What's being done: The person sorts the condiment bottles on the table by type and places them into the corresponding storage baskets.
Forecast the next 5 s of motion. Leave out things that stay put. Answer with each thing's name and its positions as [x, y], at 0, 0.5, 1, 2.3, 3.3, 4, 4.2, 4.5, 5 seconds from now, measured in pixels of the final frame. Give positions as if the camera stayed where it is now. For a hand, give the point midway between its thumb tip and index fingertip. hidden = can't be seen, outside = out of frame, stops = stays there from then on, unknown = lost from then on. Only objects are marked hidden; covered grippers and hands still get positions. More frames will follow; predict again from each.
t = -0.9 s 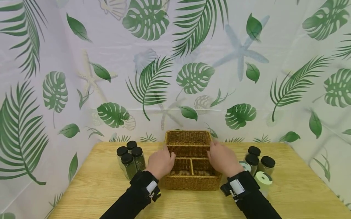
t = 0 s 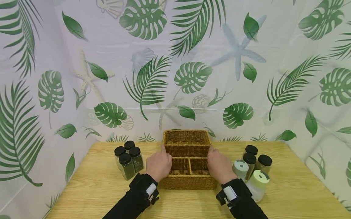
wicker divided basket: [189, 159] [189, 160] [189, 165] [191, 178] stops
white shaker with blue lid: [239, 172] [239, 172] [239, 172] [239, 172] [239, 172] [228, 173] [227, 173] [227, 172] [223, 165]
left hand: [173, 145] [173, 146] [172, 150] [172, 161] [174, 164] stops
right hand: [213, 149] [214, 150] [214, 154] [218, 167] [231, 157] [234, 159] [233, 160] [232, 160] [230, 154]

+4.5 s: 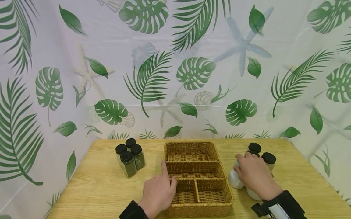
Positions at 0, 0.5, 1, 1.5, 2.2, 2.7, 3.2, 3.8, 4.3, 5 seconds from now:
white shaker with blue lid: [236, 176] [233, 169] [230, 155] [215, 145] [190, 147] [181, 151] [175, 153] [174, 153] [174, 154] [177, 152]
right hand: [235, 158] [234, 152] [231, 139] [216, 130] [191, 134] [182, 140] [176, 143] [177, 143] [177, 143] [185, 143]

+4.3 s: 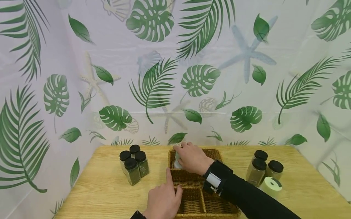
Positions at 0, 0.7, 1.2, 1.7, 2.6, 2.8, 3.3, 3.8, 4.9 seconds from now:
white shaker with yellow-green lid: [270, 188] [270, 188] [270, 188] [270, 188] [270, 188] [270, 188] [270, 193] [265, 193] [240, 162]
right hand: [181, 149] [190, 150] [204, 153] [222, 155] [254, 170] [257, 174] [260, 179] [260, 180] [236, 149]

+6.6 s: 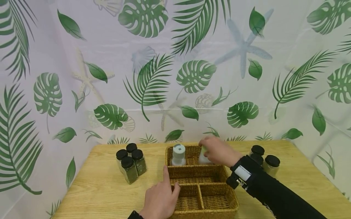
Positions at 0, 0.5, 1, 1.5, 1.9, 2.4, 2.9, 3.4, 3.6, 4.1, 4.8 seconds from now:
black-lidded brown spice jar: [256, 160] [256, 160] [256, 160] [256, 160] [256, 160] [256, 160] [256, 160] [256, 160] [253, 169] [251, 169] [252, 171]
right hand: [205, 147] [204, 148] [204, 146] [210, 144] [219, 144] [232, 144] [242, 148] [246, 152] [246, 153] [250, 155] [251, 156]

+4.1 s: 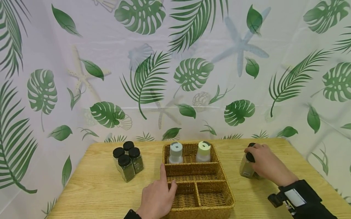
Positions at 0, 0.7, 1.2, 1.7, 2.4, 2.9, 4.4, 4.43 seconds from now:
black-lidded brown spice jar: [247, 166] [248, 169] [249, 170] [247, 169] [237, 165] hidden [189, 171] [188, 171]
right hand: [247, 153] [247, 153] [247, 153] [244, 151] [235, 146] [228, 145] [191, 159] [190, 159]

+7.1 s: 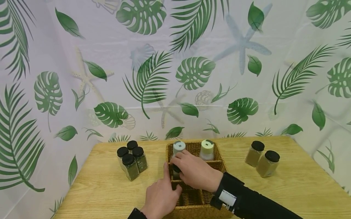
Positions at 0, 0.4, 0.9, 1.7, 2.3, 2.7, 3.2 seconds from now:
right hand: [180, 163] [180, 163] [184, 162] [204, 159] [218, 156] [226, 153] [237, 148]

